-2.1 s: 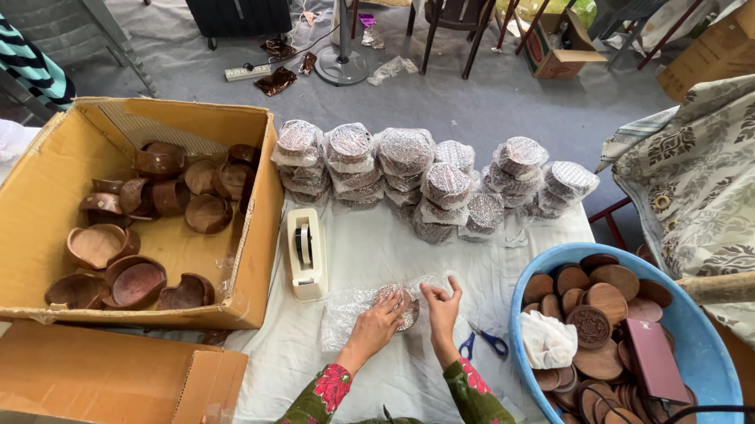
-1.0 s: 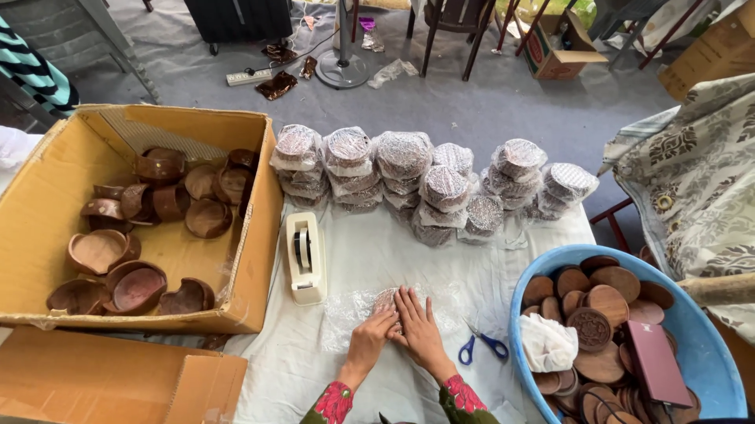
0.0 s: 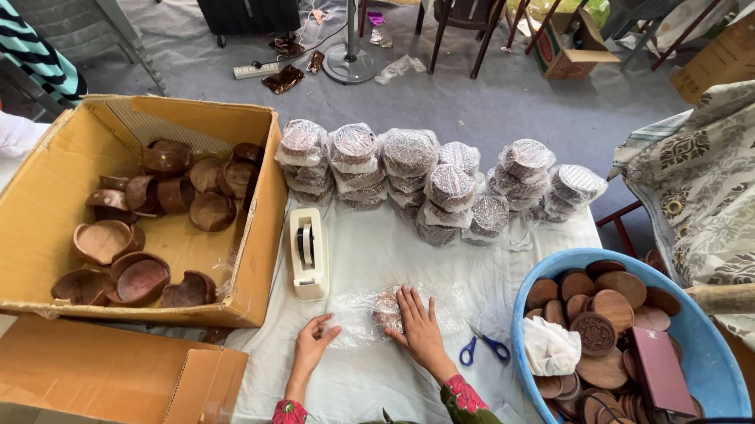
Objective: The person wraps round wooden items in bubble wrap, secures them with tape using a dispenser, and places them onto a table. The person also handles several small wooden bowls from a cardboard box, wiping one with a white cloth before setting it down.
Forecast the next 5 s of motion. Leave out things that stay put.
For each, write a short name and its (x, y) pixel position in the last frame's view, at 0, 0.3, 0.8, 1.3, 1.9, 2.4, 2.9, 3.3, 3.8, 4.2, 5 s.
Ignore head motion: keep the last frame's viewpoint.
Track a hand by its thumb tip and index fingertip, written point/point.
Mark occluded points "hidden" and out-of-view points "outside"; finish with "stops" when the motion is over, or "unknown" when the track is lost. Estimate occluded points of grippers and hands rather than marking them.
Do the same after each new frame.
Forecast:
left hand: (340, 331)/(330, 313) (319, 310)/(301, 303) (389, 322)/(389, 304) (399, 327)/(394, 305) (402, 337)/(398, 305) (403, 338)/(397, 307) (404, 338)/(398, 308) (395, 330)/(398, 306) stops
right hand: (384, 331)/(401, 291) (384, 332)/(402, 293) (394, 332)/(402, 293) (399, 326)/(399, 306) (400, 326)/(403, 314) (472, 362)/(467, 358) unknown

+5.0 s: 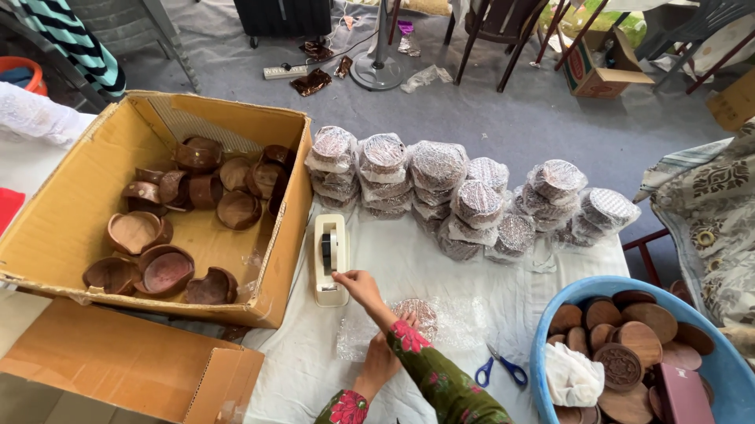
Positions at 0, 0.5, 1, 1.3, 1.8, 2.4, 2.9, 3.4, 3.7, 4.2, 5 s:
strip of clear tape: hidden (328, 262) (329, 292) (321, 323) (414, 339) (422, 338) (426, 336) (422, 325) (419, 319) (416, 305) (421, 303)
left hand: (410, 340)/(416, 319) (414, 344)/(416, 319) (424, 350)/(418, 320) (424, 349)/(418, 319) (416, 344)/(418, 318) (422, 349)/(418, 320) (423, 350)/(418, 321) (422, 350)/(419, 322) (423, 347)/(418, 327) (426, 302)/(427, 295) (425, 307)/(423, 295)
right hand: (335, 273)/(340, 278) (328, 268)/(331, 275) (330, 297)/(333, 303) (328, 317)/(330, 319) (412, 348)/(409, 345) (427, 345)/(427, 337) (430, 345)/(431, 339) (425, 338)/(434, 304) (424, 334)/(433, 303) (424, 335)/(427, 307) (425, 335)/(424, 310)

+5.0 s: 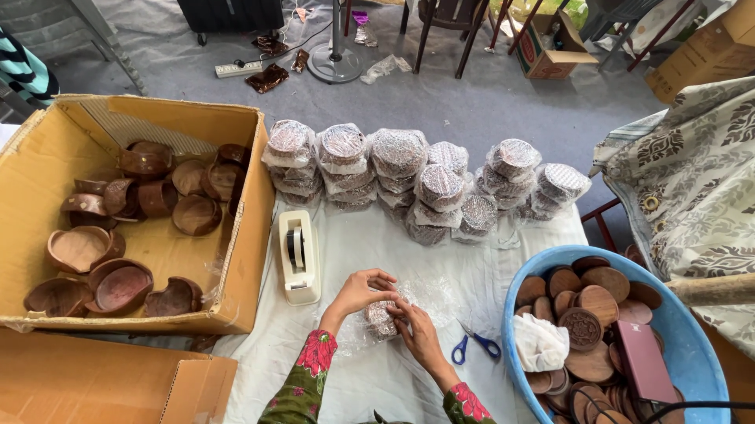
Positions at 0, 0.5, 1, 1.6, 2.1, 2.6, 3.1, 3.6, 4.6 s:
strip of clear tape: (390, 290) (390, 290) (386, 301) (388, 304) (386, 301) (356, 281) (357, 292) (383, 302) (390, 315)
left hand: (394, 294)/(393, 282) (393, 293)/(391, 288) (397, 301)/(384, 300) (396, 299)/(390, 299) (392, 296)/(386, 298) (358, 277)/(352, 281) (363, 287)/(356, 283) (382, 298)/(376, 294) (390, 324)/(390, 317)
right hand: (397, 321)/(394, 297) (396, 321)/(394, 296) (397, 322)/(394, 297) (396, 322)/(398, 297) (396, 322)/(396, 294) (396, 325)/(389, 304) (397, 326)/(387, 310) (396, 323)/(397, 297) (396, 322)/(413, 284)

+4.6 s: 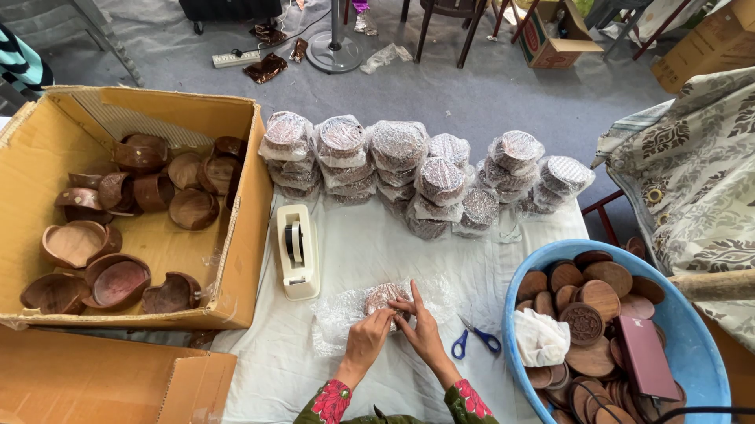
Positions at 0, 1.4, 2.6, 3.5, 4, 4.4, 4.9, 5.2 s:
left hand: (390, 319)/(390, 312) (395, 338)/(389, 323) (396, 365)/(394, 350) (381, 316)/(363, 287) (382, 374)/(377, 351) (387, 387)/(388, 371) (389, 383)/(388, 354) (385, 366)/(384, 356)
right hand: (397, 317)/(414, 279) (391, 312)/(386, 299) (389, 266)/(389, 265) (416, 324)/(421, 308) (390, 376)/(394, 336) (403, 370)/(389, 351) (395, 390)/(391, 360) (393, 385)/(395, 354)

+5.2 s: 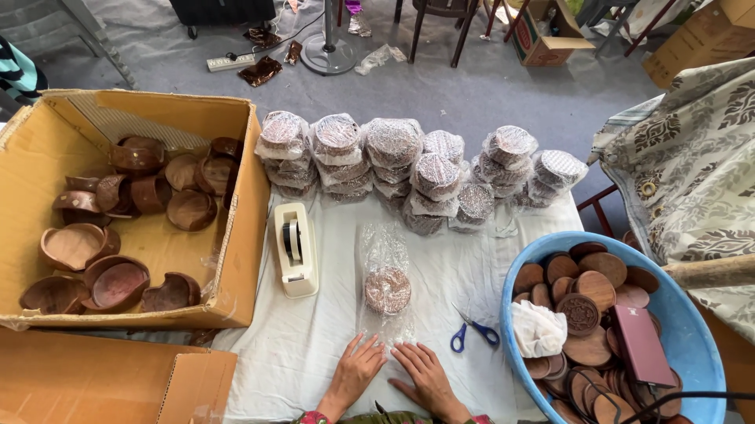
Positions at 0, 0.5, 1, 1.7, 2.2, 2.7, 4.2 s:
blue-handled scissors: (471, 329) (471, 329) (471, 329) (466, 346) (469, 368) (483, 372) (433, 375)
left hand: (384, 362)/(382, 353) (389, 323)/(390, 299) (394, 359)/(373, 311) (382, 303)/(363, 278) (397, 392)/(397, 359) (379, 370)/(373, 368) (389, 363)/(384, 358)
right hand: (392, 381)/(393, 349) (396, 364)/(391, 353) (402, 382)/(401, 360) (463, 356)/(471, 336) (467, 389)/(487, 374) (485, 393)/(499, 375) (446, 381)/(445, 386)

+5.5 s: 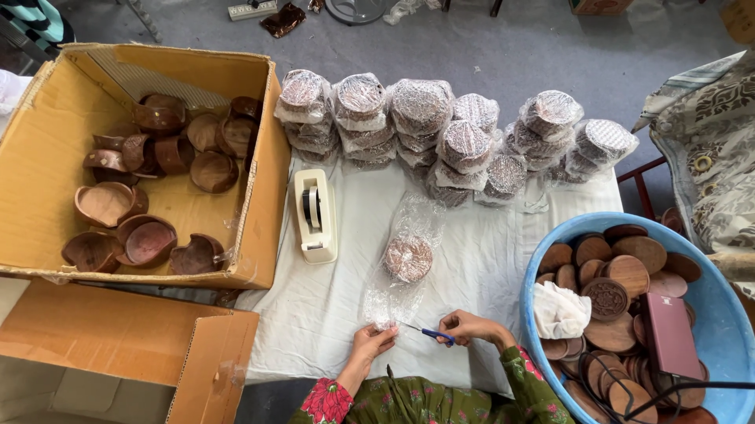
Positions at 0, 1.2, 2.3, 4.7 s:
blue-handled scissors: (429, 333) (419, 328) stops
right hand: (438, 340)/(446, 342) (425, 336)/(435, 337) stops

